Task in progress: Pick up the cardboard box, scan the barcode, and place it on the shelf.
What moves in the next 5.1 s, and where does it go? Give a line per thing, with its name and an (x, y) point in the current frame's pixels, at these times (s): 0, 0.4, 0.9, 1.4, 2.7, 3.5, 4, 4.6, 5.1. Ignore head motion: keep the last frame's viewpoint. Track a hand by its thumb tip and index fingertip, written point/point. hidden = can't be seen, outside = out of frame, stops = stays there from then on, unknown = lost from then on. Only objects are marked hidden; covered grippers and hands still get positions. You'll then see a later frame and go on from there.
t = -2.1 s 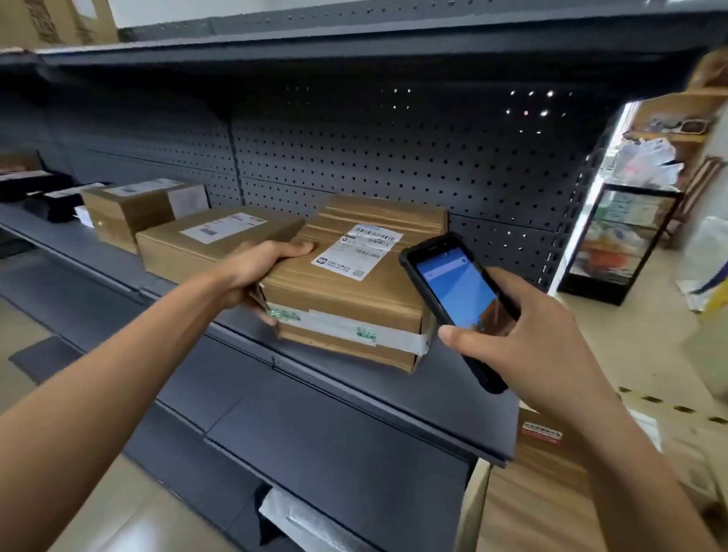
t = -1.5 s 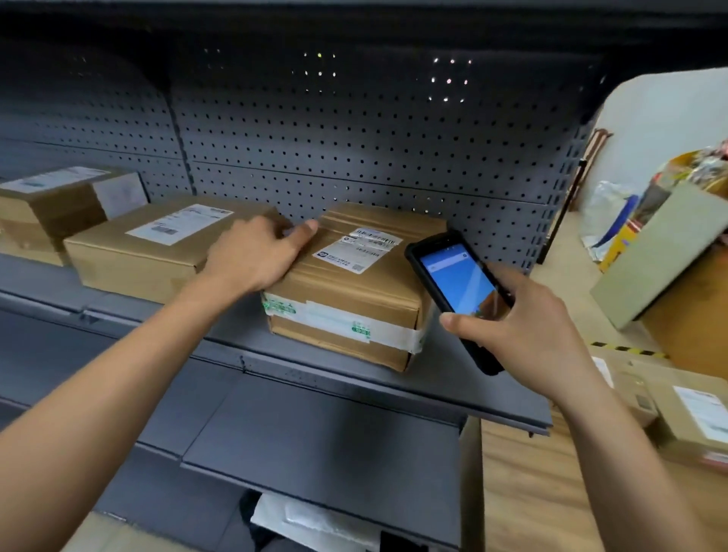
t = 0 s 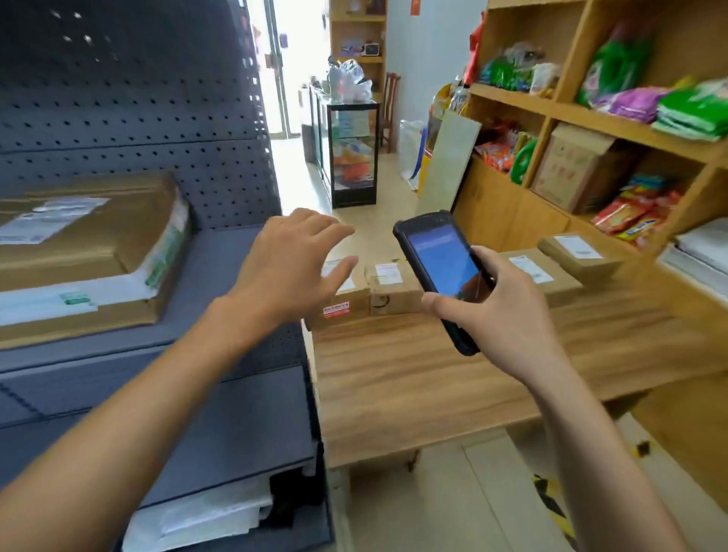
black handheld barcode scanner: (445, 273) (655, 325) (712, 345) (640, 283) (630, 281) (634, 304) (636, 306) (632, 303) (619, 329)
flat square cardboard box with white label: (538, 277) (538, 277) (538, 277) (538, 277) (555, 281) (558, 306) (563, 306) (569, 312) (534, 310)
left hand: (354, 259)/(347, 232) (547, 291)/(538, 272) (612, 314)/(604, 301) (568, 290)/(564, 278) (570, 327)/(554, 310) (553, 312)/(523, 331) (566, 314)/(539, 330) (568, 326)/(541, 325) (551, 335)/(516, 328)
right hand: (420, 296)/(455, 270) (630, 343)/(659, 310) (690, 359)/(719, 344) (631, 291)/(643, 290) (627, 290)/(629, 281) (634, 311)/(633, 305) (637, 313)/(638, 309) (634, 308)/(630, 305) (627, 339)/(619, 330)

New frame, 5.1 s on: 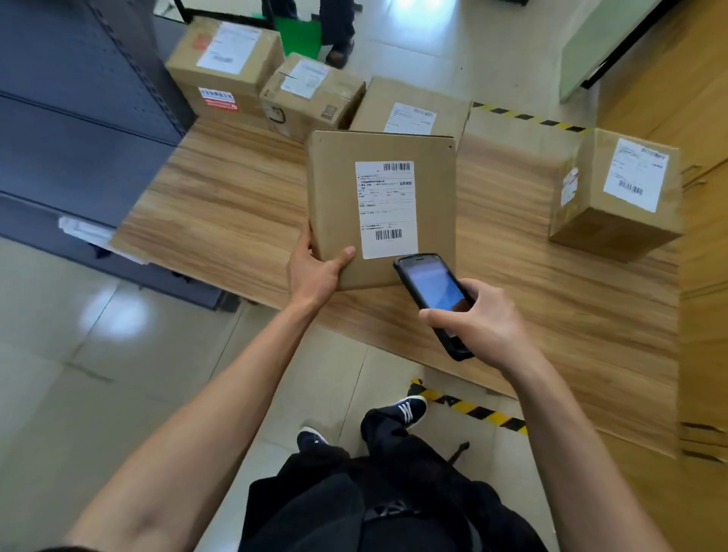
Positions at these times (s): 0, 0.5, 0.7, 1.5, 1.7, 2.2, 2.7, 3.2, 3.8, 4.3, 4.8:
black handheld barcode scanner: (435, 296) (298, 334) (246, 330) (47, 253) outside outside outside outside outside outside outside
flat square cardboard box with white label: (383, 209) (241, 227) (187, 229) outside outside outside outside outside (29, 181) (65, 170) (92, 159)
left hand: (357, 250)/(327, 217) (208, 280)/(167, 252) (154, 289)/(111, 265) outside outside outside outside outside outside outside (13, 150)/(21, 150)
right hand: (420, 313)/(440, 299) (282, 358)/(316, 338) (232, 358)/(274, 340) (47, 279)/(83, 250) outside/(12, 262) outside outside outside outside outside outside

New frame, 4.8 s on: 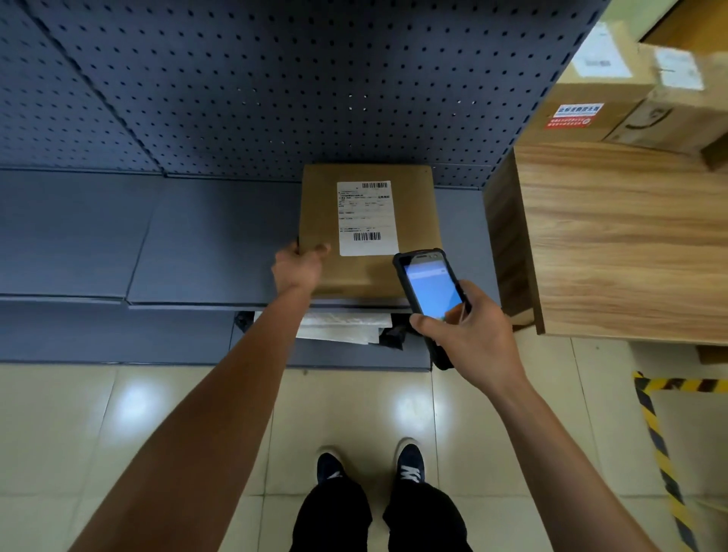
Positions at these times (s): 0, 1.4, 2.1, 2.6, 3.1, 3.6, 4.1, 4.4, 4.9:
black handheld barcode scanner: (431, 296) (719, 356) outside outside outside outside outside outside outside
flat square cardboard box with white label: (369, 230) (380, 216) stops
left hand: (324, 243)/(312, 241) (537, 259)/(513, 229) outside outside outside outside outside outside outside
right hand: (413, 313)/(442, 296) (683, 375)/(717, 375) outside outside outside outside outside outside outside

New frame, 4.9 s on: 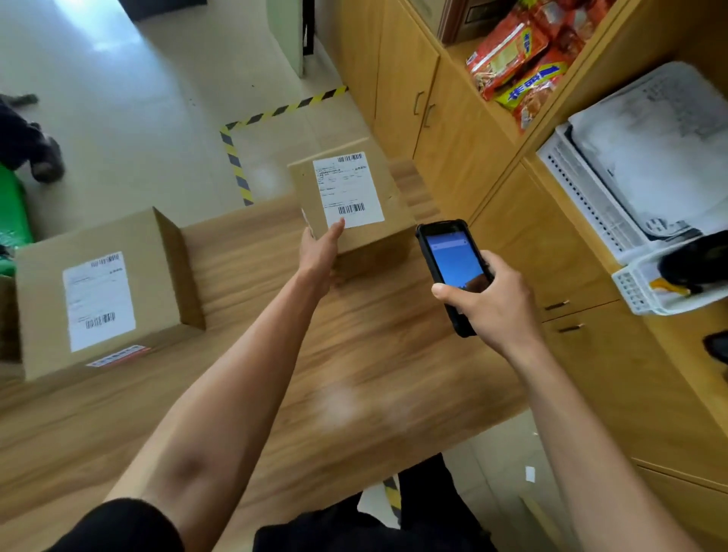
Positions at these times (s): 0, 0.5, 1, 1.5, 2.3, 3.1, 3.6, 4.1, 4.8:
black handheld barcode scanner: (456, 269) (448, 227) (373, 247) (310, 318) outside outside outside hidden hidden
small tall cardboard box with white labels: (350, 198) (340, 197) (246, 178) (154, 248) outside outside outside hidden hidden
left hand: (343, 220)/(325, 226) (339, 223)/(315, 223) (262, 226)/(204, 217) (189, 303)/(117, 305) outside outside outside outside unknown
right hand: (434, 286)/(458, 274) (434, 247)/(454, 234) (368, 272)/(376, 246) (314, 351)/(324, 317) outside outside outside unknown

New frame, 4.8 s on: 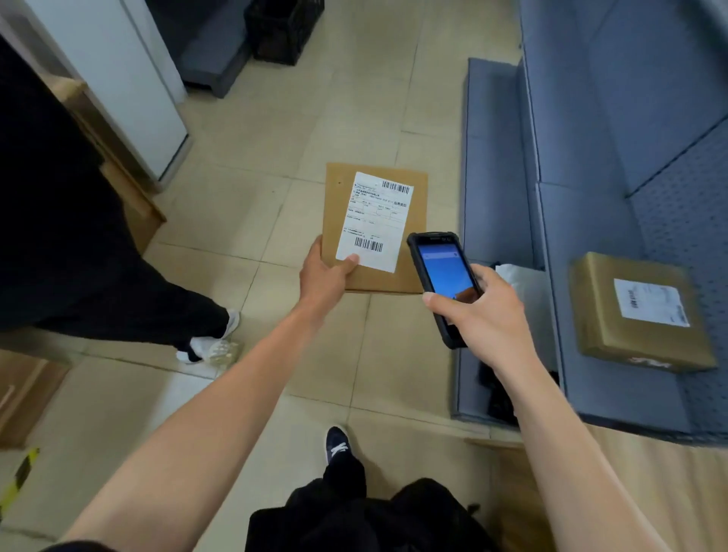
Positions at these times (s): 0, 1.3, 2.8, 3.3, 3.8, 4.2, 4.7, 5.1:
black handheld barcode scanner: (445, 279) (605, 190) (594, 179) (600, 181) (599, 162) (602, 184) (561, 321) (493, 465)
small tall cardboard box with white labels: (374, 226) (563, 175) (605, 212) (624, 210) stops
left hand: (355, 256)/(341, 237) (551, 159)/(546, 154) (601, 175)/(592, 178) (611, 173)/(615, 169) (609, 145)/(618, 146) (615, 179)/(627, 185) (605, 312)/(620, 324) (577, 474)/(601, 499)
right hand: (425, 294)/(449, 283) (585, 187)/(606, 198) (580, 169)/(596, 187) (588, 169)/(616, 194) (588, 149)/(607, 174) (591, 169)/(601, 195) (553, 298)/(551, 326) (493, 425)/(480, 470)

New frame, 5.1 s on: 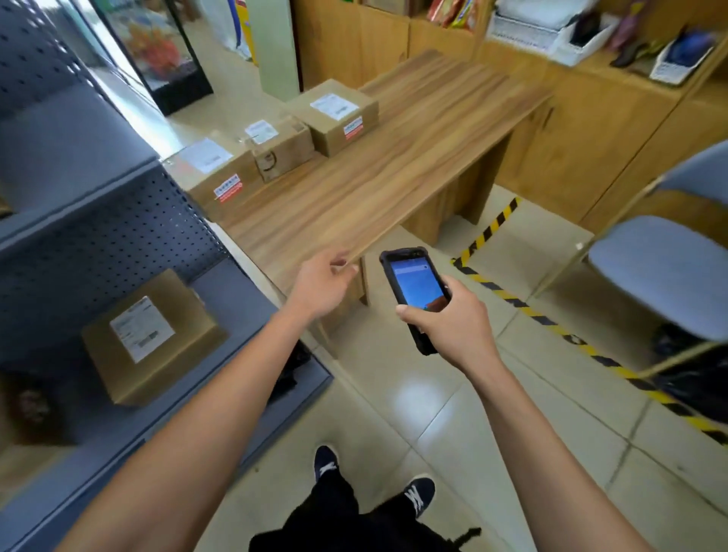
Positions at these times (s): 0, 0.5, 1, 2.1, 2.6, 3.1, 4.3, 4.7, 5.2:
black handheld barcode scanner: (416, 290) (479, 227) (478, 134) (416, 78) (383, 86) (385, 87) (421, 70) stops
square cardboard box with red sticker: (334, 115) (334, 115) (334, 115) (334, 115) (334, 115) (330, 113) (369, 104) (353, 88) (340, 77)
left hand: (355, 265)/(349, 252) (411, 212)/(403, 204) (421, 144)/(414, 140) (367, 119)/(354, 117) (330, 128)/(318, 144) (329, 123)/(319, 148) (371, 118)/(367, 130) (370, 112)/(347, 123) (365, 107)/(337, 114)
right hand: (399, 308)/(423, 295) (461, 239)/(482, 231) (465, 143)/(481, 142) (414, 87)/(420, 81) (381, 94)/(384, 86) (384, 93)/(388, 89) (424, 77)/(423, 73) (432, 74)/(429, 72) (433, 76)/(431, 75)

